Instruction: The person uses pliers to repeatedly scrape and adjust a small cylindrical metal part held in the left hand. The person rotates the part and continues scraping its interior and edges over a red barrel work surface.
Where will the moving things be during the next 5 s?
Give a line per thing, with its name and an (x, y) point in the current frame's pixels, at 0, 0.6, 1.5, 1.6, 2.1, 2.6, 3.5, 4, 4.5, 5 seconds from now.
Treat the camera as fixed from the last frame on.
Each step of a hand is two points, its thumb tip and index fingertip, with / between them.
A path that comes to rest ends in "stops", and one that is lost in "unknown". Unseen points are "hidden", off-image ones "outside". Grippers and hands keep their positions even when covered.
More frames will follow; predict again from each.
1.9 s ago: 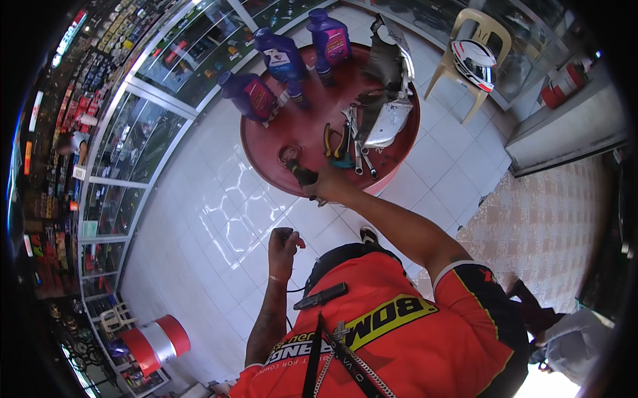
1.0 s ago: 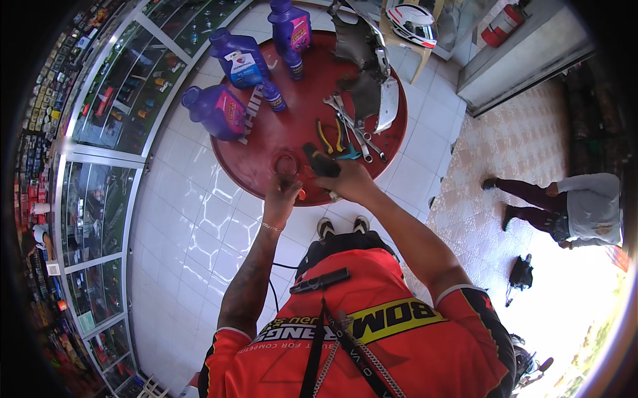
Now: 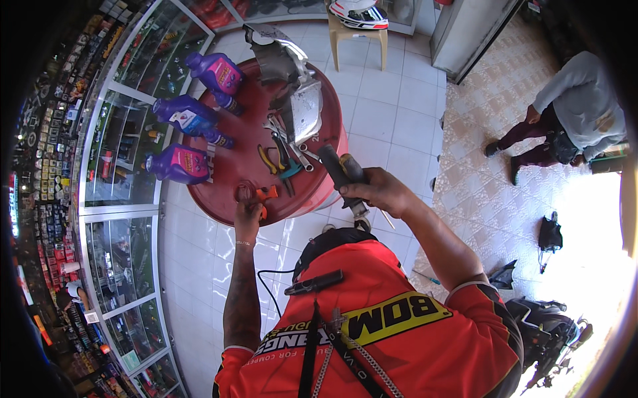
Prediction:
black throttle grip with metallic tube end: (340, 179) (329, 186) (262, 158) (264, 161) (261, 181) (219, 186) (239, 188) (260, 201) (258, 207) (273, 216)
dark-handled screwdriver: (359, 179) (346, 188) (268, 156) (270, 157) (273, 179) (230, 179) (251, 169) (264, 173) (272, 173) (266, 196)
left hand: (260, 204)/(257, 202) (262, 206)/(256, 198) (273, 216)/(257, 200) (272, 216)/(256, 200) (268, 213)/(246, 196) (236, 203)/(205, 181) (250, 205)/(236, 183) (267, 212)/(255, 192) (267, 213)/(248, 197) (280, 222)/(264, 208)
right hand: (342, 190)/(344, 193) (328, 199)/(334, 203) (254, 164)/(263, 163) (256, 169)/(268, 165) (254, 179)/(263, 184) (209, 163)/(216, 175) (238, 200)/(240, 185) (263, 200)/(266, 188) (260, 203)/(259, 199) (275, 217)/(279, 194)

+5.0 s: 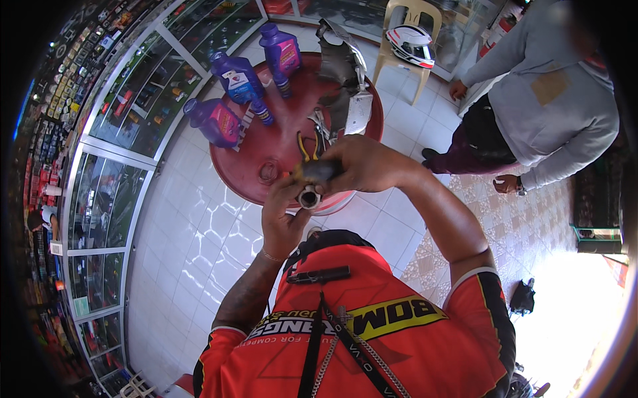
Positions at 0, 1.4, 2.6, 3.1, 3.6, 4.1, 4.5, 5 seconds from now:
black throttle grip with metallic tube end: (309, 196) (257, 187) (263, 182) (267, 176) (282, 174) (289, 182) (295, 188) (299, 194)
yellow and black long-nose pliers: (309, 149) (309, 149) (307, 136) (358, 95) (336, 180) (343, 164) stops
dark-handled screwdriver: (317, 172) (289, 139) (284, 145) stops
left hand: (312, 204)/(304, 185) (262, 197)/(254, 178) (267, 192)/(262, 176) (273, 186)/(268, 168) (289, 186)/(283, 166) (296, 195)/(291, 172) (301, 200)/(297, 178) (303, 206)/(300, 181)
right hand: (321, 193)/(325, 176) (291, 149)/(296, 139) (303, 132)/(315, 125) (393, 131)/(408, 97) (337, 200)/(340, 188) (358, 173)/(356, 166) (368, 172)/(363, 161) (368, 174)/(365, 161)

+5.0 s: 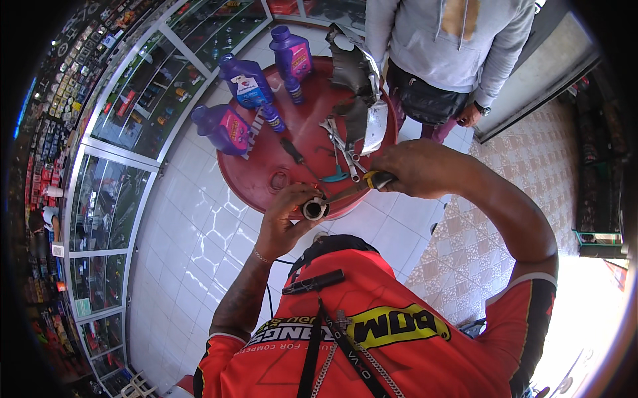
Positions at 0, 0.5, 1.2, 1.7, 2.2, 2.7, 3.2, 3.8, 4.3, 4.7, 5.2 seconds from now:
black throttle grip with metallic tube end: (315, 209) (325, 214) (335, 224) (337, 223) (354, 233) (351, 237) (352, 237) (326, 238) (313, 235) stops
yellow and black long-nose pliers: (368, 181) (376, 180) (389, 208) (390, 230) (404, 217) (400, 213) (404, 235) (343, 197) (330, 195) (333, 200) (335, 216)
left hand: (318, 221)/(317, 196) (327, 226)/(328, 203) (339, 236)/(339, 214) (344, 242)/(344, 224) (355, 252)/(360, 237) (349, 254)/(356, 233) (353, 256)/(359, 240) (330, 248)/(329, 230) (318, 245)/(312, 226) (320, 240)/(311, 219) (318, 244)/(311, 219)
right hand: (387, 192)/(384, 178) (398, 186)/(396, 175) (404, 214)/(401, 202) (404, 239)/(398, 222) (425, 225)/(429, 205) (424, 215)/(423, 207) (421, 243)/(418, 228) (352, 210)/(357, 205) (340, 212)/(345, 206) (327, 226)/(327, 209) (326, 240)/(326, 216)

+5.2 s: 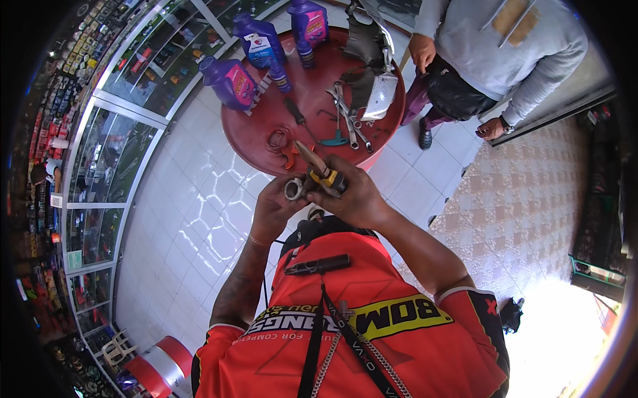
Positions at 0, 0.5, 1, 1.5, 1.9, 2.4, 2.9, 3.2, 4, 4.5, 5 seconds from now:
black throttle grip with metallic tube end: (299, 187) (288, 184) (258, 182) (242, 177) (235, 177) (231, 175) (232, 170) (234, 169) (226, 186) (212, 166) (212, 160)
yellow and black long-nose pliers: (325, 174) (317, 177) (297, 159) (296, 175) (280, 180) (271, 185) (272, 184) (274, 188) (270, 175) (260, 178) (264, 189)
left hand: (305, 203)/(301, 176) (265, 178)/(276, 155) (236, 159)/(256, 148) (232, 162)/(247, 150) (232, 170)/(246, 156) (229, 176)/(243, 161) (230, 180)/(242, 161) (233, 178)/(241, 160) (227, 199)/(236, 177) (221, 186)/(209, 166) (223, 183)/(204, 167)
right hand: (312, 196)/(316, 172) (302, 214)/(309, 179) (281, 176)/(292, 175) (291, 196)/(313, 193) (272, 196)/(301, 198) (259, 202)/(290, 200) (261, 200)/(290, 199) (260, 203)/(284, 205) (272, 195)/(287, 178) (272, 190)/(264, 156) (276, 204)/(264, 165)

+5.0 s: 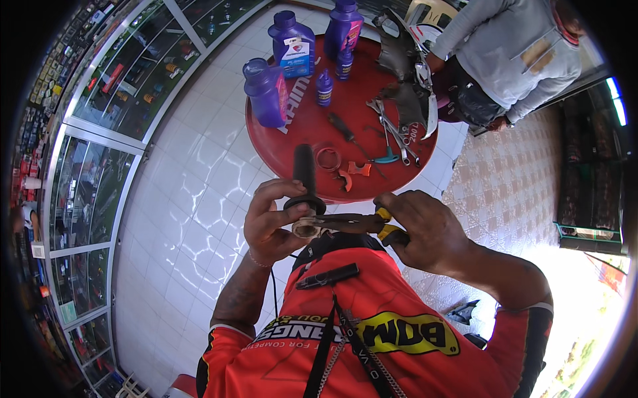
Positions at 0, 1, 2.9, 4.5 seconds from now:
black throttle grip with metallic tube end: (305, 197) (315, 197) (321, 194) (434, 265)
yellow and black long-nose pliers: (377, 224) (382, 191) (415, 202) (464, 256)
left hand: (318, 224)/(304, 208) (325, 223)/(317, 208) (326, 206)/(322, 183) (438, 272)/(434, 248)
right hand: (386, 237)/(381, 200) (417, 190)/(403, 165) (406, 212)/(398, 211) (452, 268)/(477, 254)

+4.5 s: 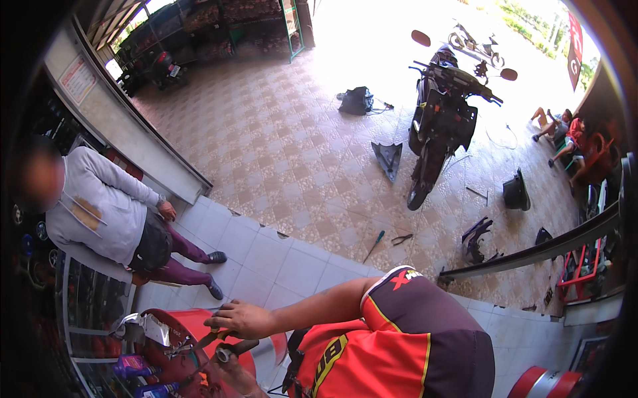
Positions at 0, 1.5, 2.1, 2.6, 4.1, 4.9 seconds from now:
black throttle grip with metallic tube end: (233, 350) (229, 364) (219, 381) (219, 383) outside outside
yellow and black long-nose pliers: (211, 336) (203, 357) (195, 381) (196, 379) (174, 388) (188, 387)
left hand: (231, 355)/(223, 348) (218, 366)/(205, 361) (210, 387)/(198, 381) (209, 389)/(198, 382) outside outside
right hand: (230, 336)/(209, 321) (246, 363)/(245, 360) (237, 387)/(240, 375) (238, 389)/(246, 380) (180, 390)/(171, 385) (191, 394)/(196, 387)

